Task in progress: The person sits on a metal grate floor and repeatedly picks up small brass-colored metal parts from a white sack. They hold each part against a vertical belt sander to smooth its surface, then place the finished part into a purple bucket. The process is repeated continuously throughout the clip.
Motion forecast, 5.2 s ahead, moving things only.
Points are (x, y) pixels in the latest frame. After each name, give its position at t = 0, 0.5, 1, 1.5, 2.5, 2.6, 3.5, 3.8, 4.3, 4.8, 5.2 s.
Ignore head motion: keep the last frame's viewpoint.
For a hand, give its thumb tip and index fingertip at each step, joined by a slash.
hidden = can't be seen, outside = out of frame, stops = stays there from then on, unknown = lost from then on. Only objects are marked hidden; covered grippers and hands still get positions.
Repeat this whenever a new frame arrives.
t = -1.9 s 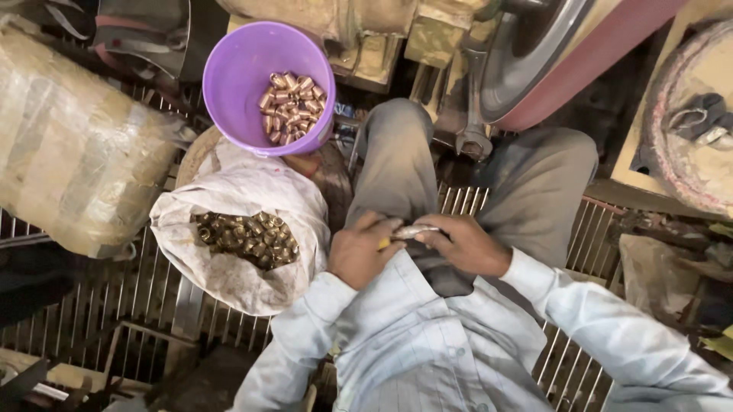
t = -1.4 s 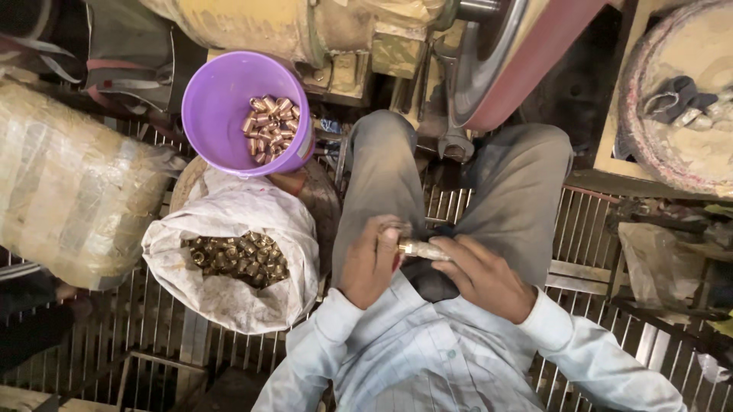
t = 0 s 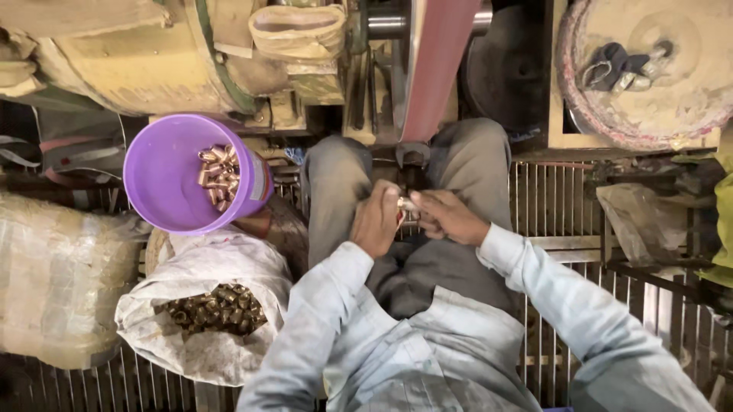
small brass fitting: (404, 204) (407, 212) (407, 178) (403, 144) (406, 156) (409, 164) (401, 139) (401, 140) (413, 164) (413, 175) (410, 153)
whitish wrapped holder stick: (417, 206) (434, 215) (428, 177) (424, 144) (422, 157) (426, 166) (417, 140) (417, 141) (433, 163) (434, 175) (430, 153)
left hand: (390, 189)/(395, 193) (404, 224)/(394, 195) (411, 188)/(412, 178) (410, 150)/(415, 152) (413, 165)/(414, 159) (415, 174)/(415, 159) (413, 144)/(416, 150) (413, 143)/(416, 151) (422, 174)/(421, 155) (419, 185)/(412, 169) (416, 164)/(408, 154)
right hand: (416, 195)/(421, 215) (429, 226)/(429, 216) (432, 182)/(428, 169) (427, 147)/(426, 143) (434, 148)/(434, 170) (434, 155)/(434, 180) (425, 135)/(430, 153) (426, 131)/(428, 153) (441, 169)/(436, 154) (438, 184)/(437, 163) (431, 162)/(430, 141)

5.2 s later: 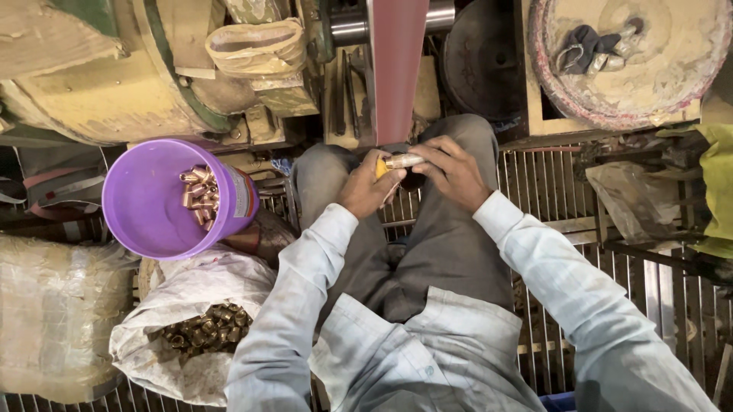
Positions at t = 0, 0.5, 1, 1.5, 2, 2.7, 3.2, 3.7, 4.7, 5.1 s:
small brass fitting: (394, 161) (390, 171) (392, 169) (391, 147) (389, 144) (390, 147) (391, 146) (392, 152) stops
whitish wrapped holder stick: (413, 159) (410, 170) (412, 169) (410, 149) (405, 143) (404, 145) (410, 145) (411, 150) stops
left hand: (401, 172)/(393, 162) (389, 180)/(394, 159) (395, 181)/(398, 164) (396, 160)/(403, 152) (396, 153)/(402, 150) (397, 152)/(402, 151) (398, 151)/(406, 151) (398, 163)/(404, 149) (396, 156)/(401, 157) (396, 155)/(402, 158)
right hand: (416, 168)/(412, 148) (414, 179)/(412, 159) (416, 177)/(415, 157) (414, 157)/(411, 139) (411, 149)/(409, 137) (410, 138)/(418, 143) (410, 130)/(417, 150) (414, 158)/(411, 142) (409, 146)/(421, 152) (410, 140)/(420, 167)

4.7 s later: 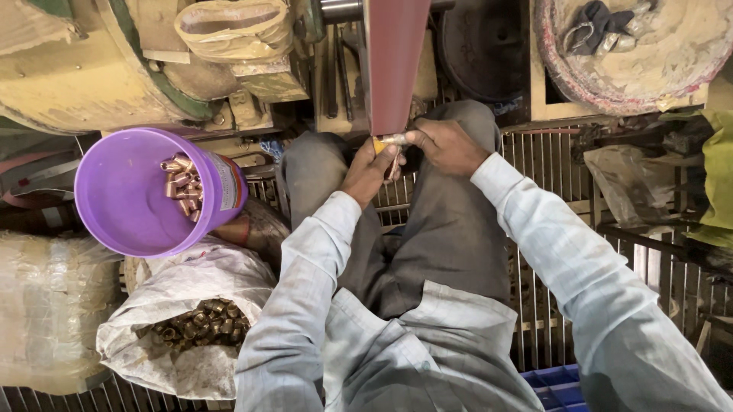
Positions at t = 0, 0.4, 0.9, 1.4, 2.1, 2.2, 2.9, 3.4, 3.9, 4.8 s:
small brass fitting: (388, 140) (389, 140) (390, 140) (391, 157) (390, 133) (390, 133) (389, 134) (390, 130) (390, 221) (362, 260)
whitish wrapped holder stick: (403, 138) (408, 139) (410, 137) (416, 157) (410, 134) (410, 133) (408, 134) (414, 130) (419, 223) (391, 256)
left hand: (395, 144)/(400, 144) (395, 143)/(400, 145) (396, 142)/(402, 146) (397, 170)/(401, 149) (397, 145)/(406, 138) (396, 143)/(406, 139) (396, 140)/(405, 137) (397, 139)/(405, 136) (395, 239)/(395, 195) (367, 287)/(366, 241)
right hand: (409, 133)/(421, 139) (409, 126)/(420, 155) (409, 119)/(426, 146) (426, 140)/(431, 168) (419, 142)/(415, 124) (420, 138)/(413, 123) (416, 132)/(417, 129) (416, 118)/(420, 137) (423, 232)/(425, 212) (404, 259)/(398, 265)

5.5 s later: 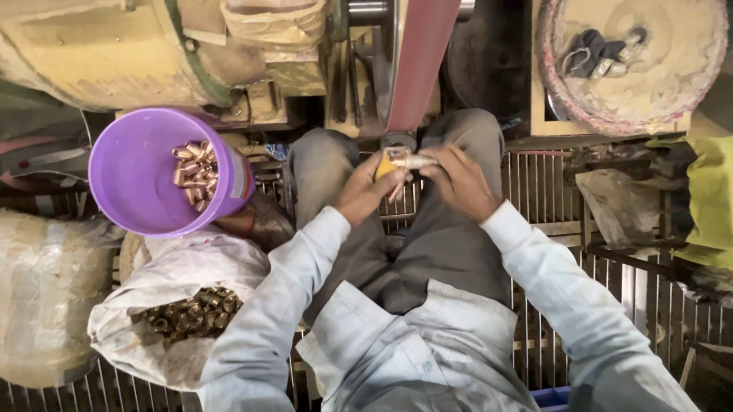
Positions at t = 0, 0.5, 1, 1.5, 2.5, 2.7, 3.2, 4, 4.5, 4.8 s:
small brass fitting: (400, 161) (398, 137) (394, 148) (363, 216) hidden hidden hidden hidden hidden hidden
whitish wrapped holder stick: (421, 161) (419, 136) (414, 150) (387, 220) (357, 226) (366, 234) (380, 228) (367, 237) stops
left hand: (400, 172)/(408, 154) (400, 140)/(408, 142) (398, 159)/(405, 152) (358, 236)/(371, 199) (178, 201)/(163, 185) (150, 195)/(131, 181) (174, 281)/(167, 286) (270, 280)/(262, 268) (270, 276)/(265, 271) (271, 289)/(266, 278)
right hand: (425, 170)/(424, 152) (422, 138)/(420, 129) (423, 138)/(425, 162) (395, 207)/(397, 235) (361, 234)/(362, 214) (371, 242)/(371, 224) (395, 234)/(381, 233) (383, 241)/(374, 245) (384, 239)/(376, 245) (382, 236)/(367, 230)

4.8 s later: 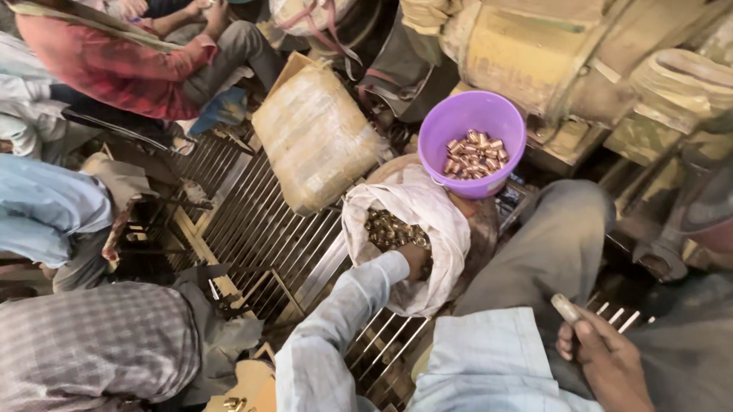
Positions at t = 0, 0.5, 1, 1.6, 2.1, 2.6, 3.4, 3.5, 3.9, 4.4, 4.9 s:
small brass fitting: hidden (495, 287) (544, 307) (551, 308) (562, 302) (572, 309) (574, 306) (584, 317) (596, 334) (614, 323) (620, 301)
whitish wrapped holder stick: (567, 310) (573, 304) (581, 321) (573, 326) hidden hidden (593, 325) (604, 335) (628, 365) (647, 348) (649, 320)
left hand: (425, 271)/(427, 260) (495, 298)/(500, 282) (542, 323)/(554, 308) (552, 316)/(566, 308) (557, 310)/(568, 304) (563, 313)/(582, 304) (539, 302)/(554, 275) (527, 285)/(534, 253) (497, 281)/(496, 246) (577, 314)/(583, 286) (613, 309)/(624, 305)
right hand: (581, 324)/(565, 307) (579, 312)/(579, 292) (588, 339)/(597, 311) (599, 361)/(592, 329) unknown

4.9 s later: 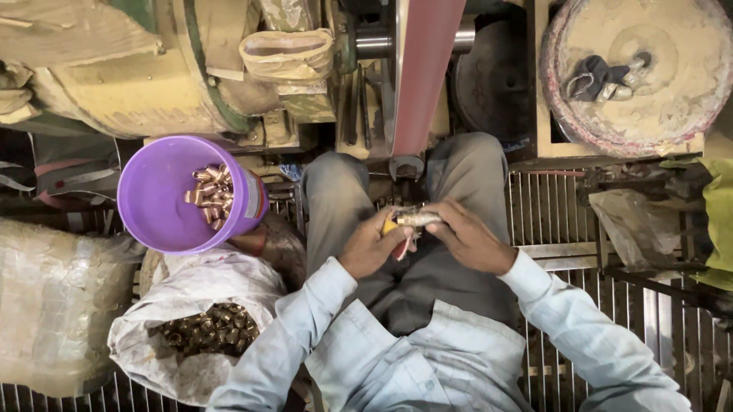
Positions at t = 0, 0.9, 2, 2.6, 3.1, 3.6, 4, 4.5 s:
small brass fitting: (407, 219) (402, 161) (400, 161) (407, 170) (405, 166) (402, 163) (401, 161) (408, 165)
whitish wrapped holder stick: (428, 217) (421, 159) (416, 162) (430, 169) (428, 166) (421, 162) (417, 162) (428, 163)
left hand: (408, 229)/(413, 216) (410, 166)/(416, 166) (410, 166)/(415, 167) (414, 178)/(417, 171) (414, 175)/(417, 172) (413, 167)/(418, 169) (413, 165)/(417, 168) (416, 173)/(421, 167)
right hand: (430, 226)/(424, 211) (425, 161)/(422, 155) (422, 159)/(422, 166) (429, 176)/(429, 159) (430, 168)/(425, 161) (425, 160)/(426, 164) (425, 159)/(425, 170) (434, 170)/(430, 154)

